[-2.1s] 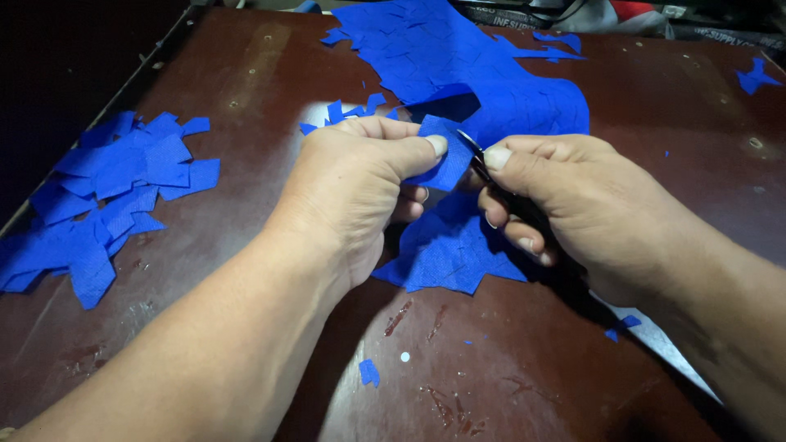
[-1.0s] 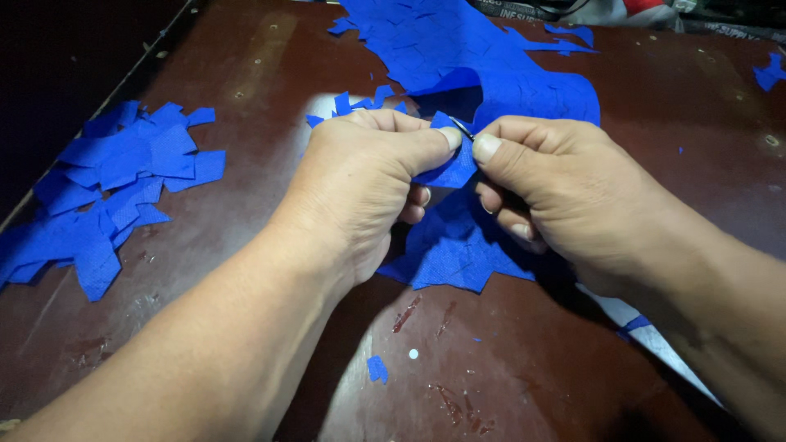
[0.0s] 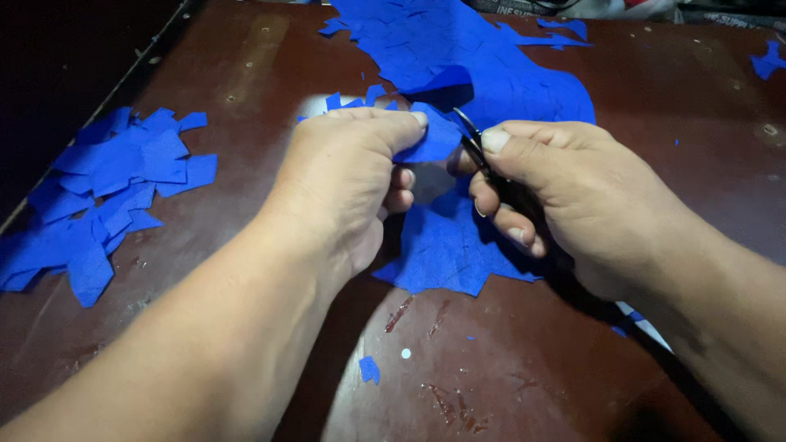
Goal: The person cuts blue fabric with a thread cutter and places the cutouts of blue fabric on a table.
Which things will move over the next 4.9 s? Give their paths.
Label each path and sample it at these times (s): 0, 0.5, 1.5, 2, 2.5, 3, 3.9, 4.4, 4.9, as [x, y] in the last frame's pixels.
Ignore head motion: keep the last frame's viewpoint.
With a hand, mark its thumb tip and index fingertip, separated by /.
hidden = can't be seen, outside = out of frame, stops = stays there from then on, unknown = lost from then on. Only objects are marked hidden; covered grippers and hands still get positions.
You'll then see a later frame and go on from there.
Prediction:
black thread cutter: [504, 178] [498, 179] [569, 142] [550, 129] [519, 176] [509, 183] stops
small blue fabric cutout: [432, 135] [451, 164] [488, 116] [464, 113] [415, 107] [435, 98] [444, 104] stops
left hand: [427, 128]/[411, 132] [458, 141]/[441, 158] [501, 122]/[461, 154] [506, 134]/[458, 140] [421, 109]/[397, 115] [434, 101]/[402, 113] [450, 109]/[425, 124] [458, 113]/[426, 128] [466, 118]/[434, 131]
right hand: [484, 134]/[460, 174] [477, 137]/[488, 186] [532, 101]/[548, 96] [502, 93]/[527, 88] [503, 133]/[472, 136] [492, 130]/[456, 168] [488, 136]/[463, 169] [492, 137]/[473, 170] [491, 136]/[498, 183]

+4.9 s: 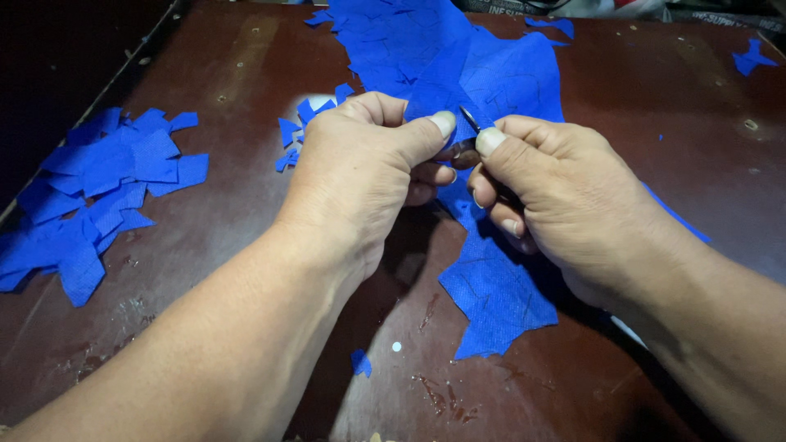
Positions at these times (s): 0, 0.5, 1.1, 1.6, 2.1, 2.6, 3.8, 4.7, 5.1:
black thread cutter: [499, 174] [502, 177] [506, 188] [495, 186] [486, 177] [487, 179] [502, 194] [494, 199] [494, 202]
small blue fabric cutout: [436, 101] [421, 98] [428, 104] [426, 103] [428, 103] [433, 107] [433, 122] [439, 128] [440, 129]
left hand: [453, 115]/[421, 128] [435, 120]/[407, 127] [429, 115]/[412, 123] [437, 113]/[403, 127] [431, 110]/[402, 119] [437, 120]/[402, 120] [420, 115]/[416, 117] [433, 118]/[418, 122] [434, 119]/[418, 124]
right hand: [477, 132]/[485, 179] [483, 133]/[462, 159] [485, 137]/[450, 170] [472, 136]/[447, 174] [472, 130]/[447, 155] [467, 132]/[466, 174] [478, 148]/[449, 186] [466, 160]/[448, 191] [463, 164]/[450, 192]

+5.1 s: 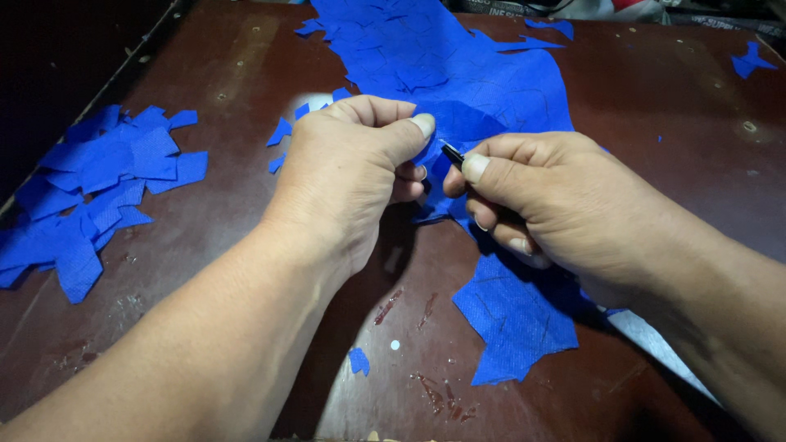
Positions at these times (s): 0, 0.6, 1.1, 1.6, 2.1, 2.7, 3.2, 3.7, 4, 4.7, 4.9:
black thread cutter: [494, 200] [501, 193] [505, 190] [508, 192] [507, 187] [508, 185] [516, 179] [507, 193] [505, 193] stops
small blue fabric cutout: [440, 128] [435, 111] [449, 111] [462, 113] [467, 112] [468, 112] [435, 107] [441, 128] [442, 132] [447, 144] [447, 145]
left hand: [433, 117]/[418, 123] [425, 118]/[403, 113] [441, 119]/[413, 110] [456, 123]/[427, 130] [465, 118]/[437, 139] [470, 117]/[445, 146] [445, 125]/[408, 134] [435, 112]/[425, 127] [436, 116]/[424, 131] [444, 117]/[429, 133] [437, 129]/[433, 118]
right hand: [462, 162]/[449, 190] [474, 141]/[473, 186] [483, 139]/[483, 188] [486, 140]/[489, 181] [489, 129]/[484, 188] [488, 131]/[491, 171] [504, 130]/[476, 153] [487, 149]/[484, 206] [485, 153]/[480, 190] [478, 149]/[486, 200] [478, 147]/[484, 198]

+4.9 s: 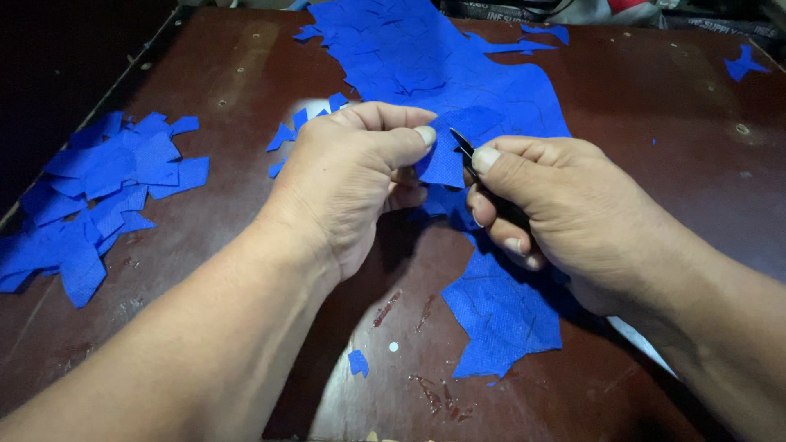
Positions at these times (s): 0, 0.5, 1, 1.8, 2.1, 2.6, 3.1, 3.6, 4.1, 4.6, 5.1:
black thread cutter: [496, 196] [506, 193] [505, 193] [501, 194] [503, 193] [499, 194] [499, 195] [497, 196] [500, 194] [521, 187] [520, 191]
small blue fabric cutout: [443, 150] [453, 143] [443, 135] [447, 147] [447, 149] [446, 152] [446, 153] [448, 151] [456, 158] [433, 133] [421, 126]
left hand: [433, 134]/[429, 123] [446, 135]/[423, 122] [432, 128]/[414, 125] [439, 141]/[435, 126] [450, 121]/[431, 139] [452, 122]/[429, 140] [454, 125]/[429, 145] [454, 125]/[432, 148] [461, 132]/[444, 150] [423, 131]/[414, 116] [408, 114]/[387, 113]
right hand: [474, 152]/[479, 201] [481, 145]/[477, 187] [488, 140]/[463, 172] [479, 146]/[474, 183] [481, 145]/[466, 177] [478, 144]/[470, 180] [477, 146]/[468, 180] [471, 151]/[476, 185] [476, 147]/[484, 198] [506, 131]/[478, 155] [515, 130]/[473, 151]

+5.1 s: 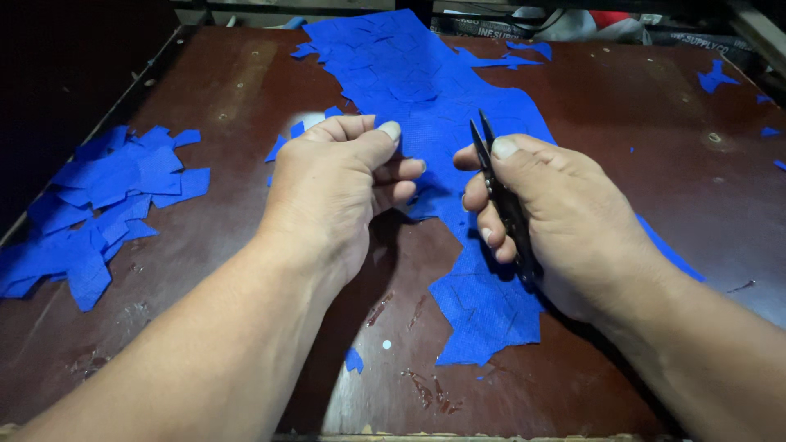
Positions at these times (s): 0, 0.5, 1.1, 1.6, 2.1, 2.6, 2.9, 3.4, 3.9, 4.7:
black thread cutter: [504, 196] [485, 198] [493, 195] [490, 198] [490, 200] [487, 198] [487, 198] [493, 195] [499, 197] [475, 194]
small blue fabric cutout: [410, 138] [435, 147] [447, 138] [459, 147] [464, 152] [453, 144] [460, 146] [442, 144] [394, 137] [256, 177]
left hand: [398, 126]/[378, 126] [426, 137]/[411, 141] [435, 139]/[423, 141] [440, 133]/[431, 154] [453, 143]/[435, 161] [437, 133]/[424, 156] [450, 139]/[429, 164] [434, 151]/[426, 148] [384, 133]/[377, 121] [234, 174]/[225, 165]
right hand: [497, 141]/[460, 160] [468, 152]/[464, 202] [482, 141]/[470, 198] [474, 152]/[468, 193] [467, 147]/[478, 188] [468, 147]/[469, 201] [468, 148]/[477, 188] [479, 143]/[474, 195] [489, 142]/[457, 163] [464, 158]/[440, 169]

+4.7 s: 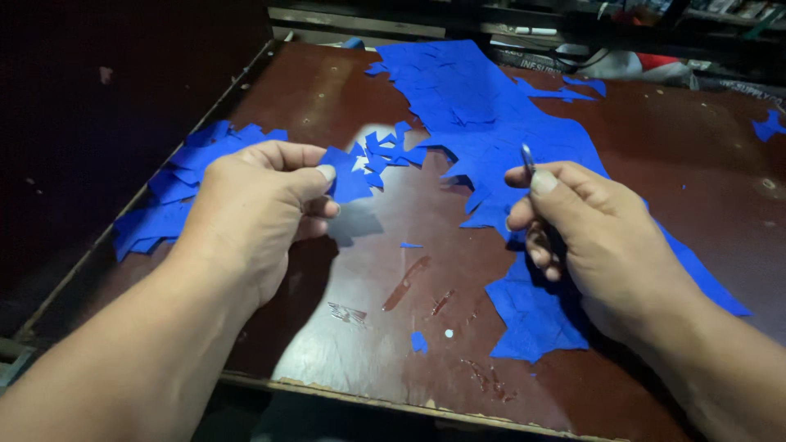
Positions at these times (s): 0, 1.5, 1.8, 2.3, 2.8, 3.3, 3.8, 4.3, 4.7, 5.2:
black thread cutter: [540, 209] [567, 238] [563, 234] [565, 232] [569, 229] [561, 234] [571, 240] [648, 234] [656, 235] [693, 233]
large blue fabric sheet: [501, 147] [501, 147] [501, 147] [501, 147] [501, 147] [501, 147] [501, 147] [535, 159] [534, 161] [524, 154]
small blue fabric cutout: [346, 174] [278, 193] stops
left hand: [330, 170]/[323, 161] [497, 266]/[481, 233] [530, 296]/[525, 197] [522, 308]/[518, 225] [519, 307]/[514, 223] [530, 303]/[518, 224] [522, 301]/[509, 211] [519, 284]/[511, 239] [559, 307]/[544, 241] [579, 265]/[519, 225]
right hand: [535, 175]/[508, 184] [564, 242]/[533, 216] [561, 250]/[542, 206] [561, 246]/[565, 196] [563, 249]/[576, 190] [562, 253]/[564, 206] [567, 248]/[573, 235] [627, 210]/[643, 206] [612, 241]/[629, 198] [665, 224]/[671, 210]

